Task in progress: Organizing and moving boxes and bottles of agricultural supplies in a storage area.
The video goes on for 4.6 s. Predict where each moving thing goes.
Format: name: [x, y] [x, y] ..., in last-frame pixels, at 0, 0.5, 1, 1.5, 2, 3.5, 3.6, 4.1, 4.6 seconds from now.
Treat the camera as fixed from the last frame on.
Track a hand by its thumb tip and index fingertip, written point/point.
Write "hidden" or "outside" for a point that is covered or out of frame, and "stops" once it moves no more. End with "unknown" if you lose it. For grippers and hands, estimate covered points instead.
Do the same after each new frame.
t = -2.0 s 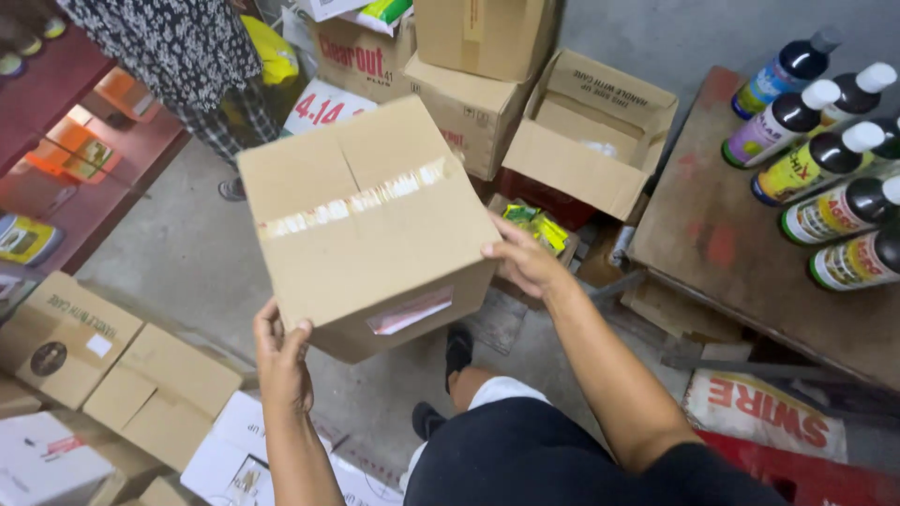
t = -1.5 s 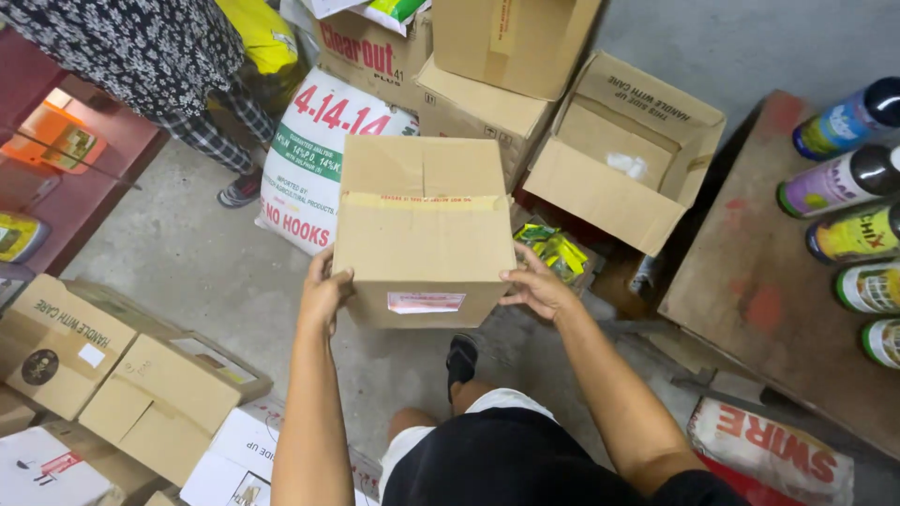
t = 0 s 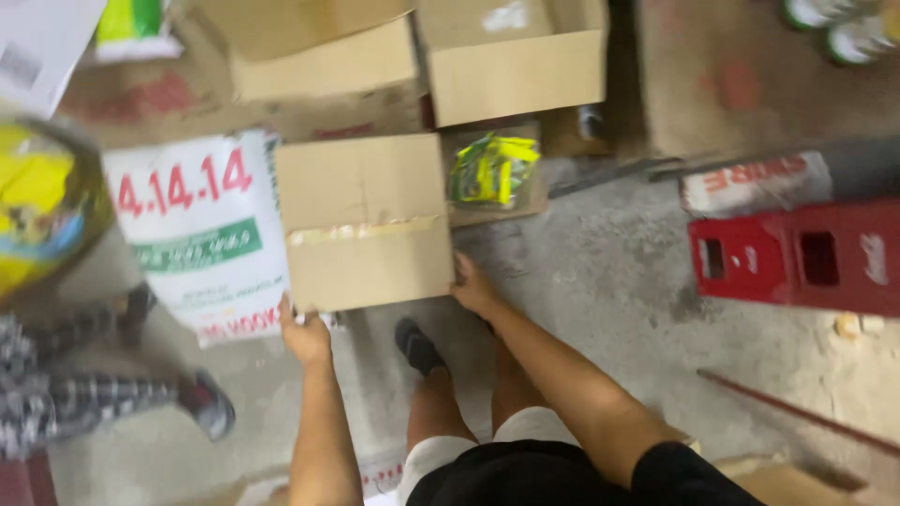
taped tan cardboard box with pink label: [366, 222] [520, 245] hidden hidden hidden hidden hidden hidden hidden
left hand: [315, 312]/[283, 297] [599, 316]/[594, 281] [828, 414]/[856, 389] outside outside outside outside outside outside
right hand: [443, 289]/[451, 252] [613, 336]/[650, 308] [816, 432]/[879, 420] outside outside outside outside outside outside

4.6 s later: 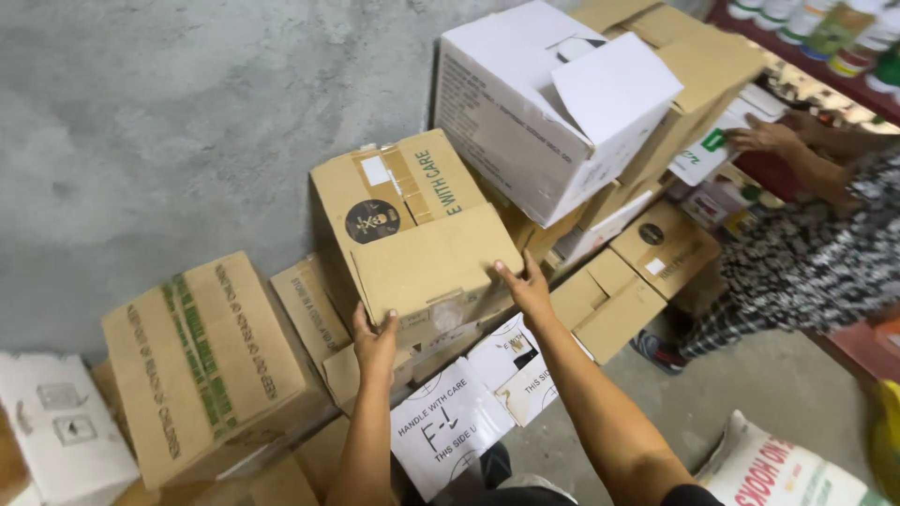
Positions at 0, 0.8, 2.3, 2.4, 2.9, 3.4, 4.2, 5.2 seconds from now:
cardboard box with black skull sticker: [415, 239] [432, 261] outside outside outside hidden hidden hidden
left hand: [392, 312]/[360, 302] [399, 357]/[356, 342] outside outside outside unknown
right hand: [498, 263]/[527, 250] [507, 277]/[499, 256] [155, 454]/[162, 392] [126, 444]/[138, 379] [60, 416]/[69, 343] outside unknown

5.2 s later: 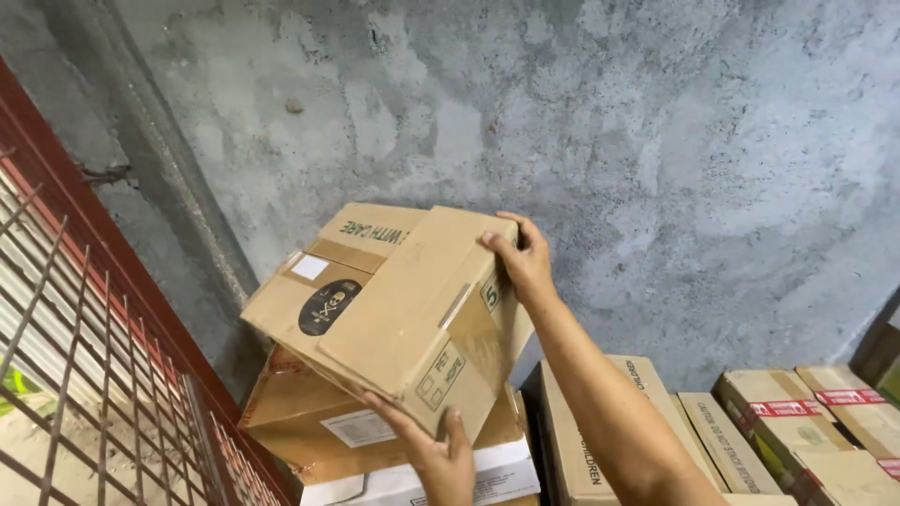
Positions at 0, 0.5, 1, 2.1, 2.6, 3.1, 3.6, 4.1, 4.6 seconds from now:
cardboard box with black skull sticker: [394, 312] [400, 309] [404, 288] [383, 297] [397, 295] [460, 332] hidden hidden hidden
left hand: [452, 407]/[366, 394] [494, 398]/[428, 367] [477, 371]/[415, 370] [427, 368]/[358, 387] [458, 369]/[392, 371] [583, 440]/[554, 411] outside outside outside
right hand: [488, 234]/[497, 216] [476, 344]/[512, 304] [499, 335]/[523, 320] [482, 338]/[505, 294] [496, 359]/[531, 319] [643, 452]/[682, 427] outside outside outside

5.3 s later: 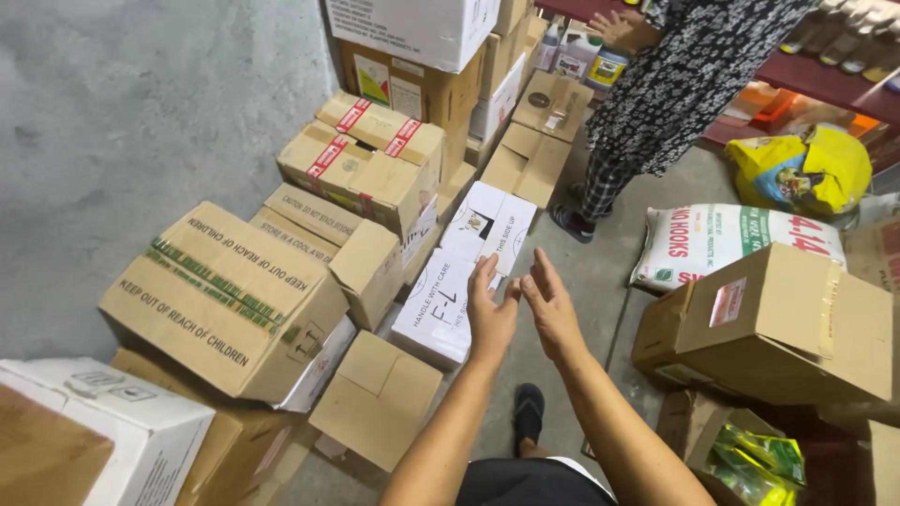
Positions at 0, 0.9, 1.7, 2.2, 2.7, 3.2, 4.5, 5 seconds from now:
cardboard box with red fragile tape: [361, 163] [361, 163] [361, 163] [361, 122] [375, 120] [368, 127] stops
left hand: [516, 283]/[495, 255] [483, 187]/[457, 177] [382, 177]/[353, 173] [371, 146]/[352, 148] [445, 149]/[440, 146] [431, 133]/[419, 134] [408, 197]/[367, 190] [399, 179]/[372, 186]
right hand: [526, 278]/[539, 251] [494, 184]/[491, 165] [392, 167]/[386, 147] [403, 132]/[388, 111] [430, 117]/[411, 92] [446, 136]/[418, 91] [426, 119]/[415, 75] [418, 77]/[418, 70]

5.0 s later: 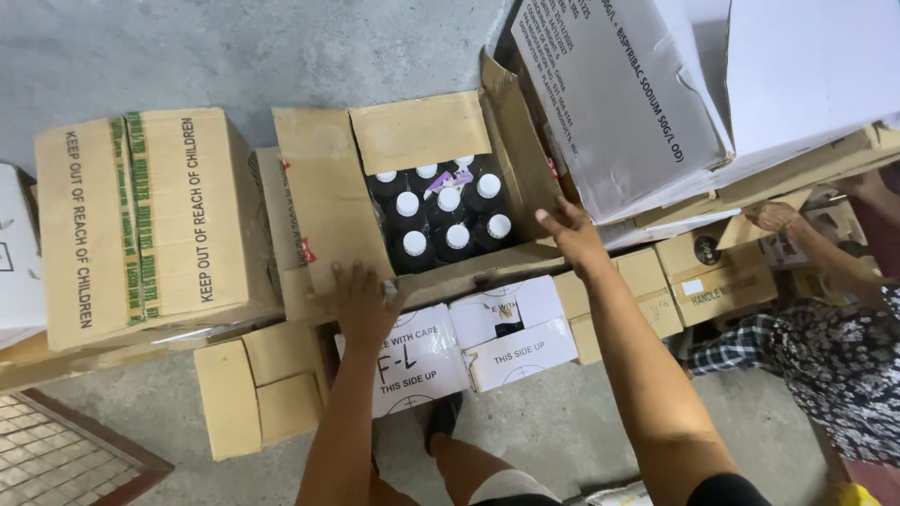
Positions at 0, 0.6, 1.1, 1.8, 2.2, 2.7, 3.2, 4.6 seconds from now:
cardboard box with red fragile tape: [433, 201] [435, 195] [433, 185] [447, 185] [440, 201] [597, 353] stops
white box with black diamond mark: [689, 96] [689, 96] [689, 96] [689, 96] [689, 96] [689, 96] [804, 134] [732, 130]
left hand: [403, 294]/[372, 271] [388, 276]/[360, 266] [386, 282]/[317, 288] [435, 304]/[437, 260] [449, 290]/[430, 248] [517, 313]/[505, 258] [648, 265]/[612, 206] [686, 195]/[626, 141]
right hand: [536, 216]/[558, 197] [536, 216]/[560, 197] [529, 228]/[570, 197] [458, 304]/[482, 253] [488, 312]/[528, 274] [600, 238]/[670, 216] [765, 234]/[801, 223] [888, 199]/[839, 186]

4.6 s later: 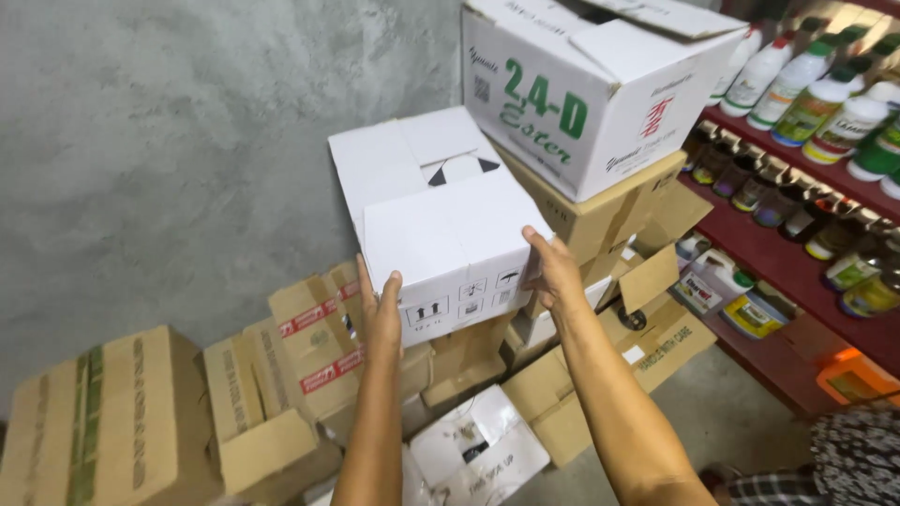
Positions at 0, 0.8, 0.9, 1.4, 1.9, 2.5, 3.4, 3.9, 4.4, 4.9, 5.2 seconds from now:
white box with black diamond mark: [436, 225] [333, 308] [334, 315] [341, 299] [339, 300] [333, 284] [356, 310] stops
golden-brown cardboard box: [464, 351] [464, 351] [464, 351] [464, 351] [464, 351] [464, 351] [508, 231] [583, 191] [539, 225] [525, 244] [538, 219]
left hand: [395, 275]/[361, 257] [301, 387]/[265, 371] [304, 393]/[270, 378] [316, 377]/[279, 363] [315, 377]/[275, 363] [320, 376]/[276, 378] [496, 251]/[470, 225] [570, 282]/[566, 284] [559, 262]/[552, 257] [510, 254]/[502, 261] [496, 236]/[513, 232]
right hand: [529, 229]/[525, 229] [423, 307]/[421, 306] [419, 313]/[419, 305] [419, 315]/[427, 297] [420, 315]/[429, 295] [451, 363]/[463, 352] [536, 290]/[535, 268] [599, 247]/[591, 226] [576, 325]/[565, 304] [604, 289]/[598, 270] [583, 262]/[577, 234]

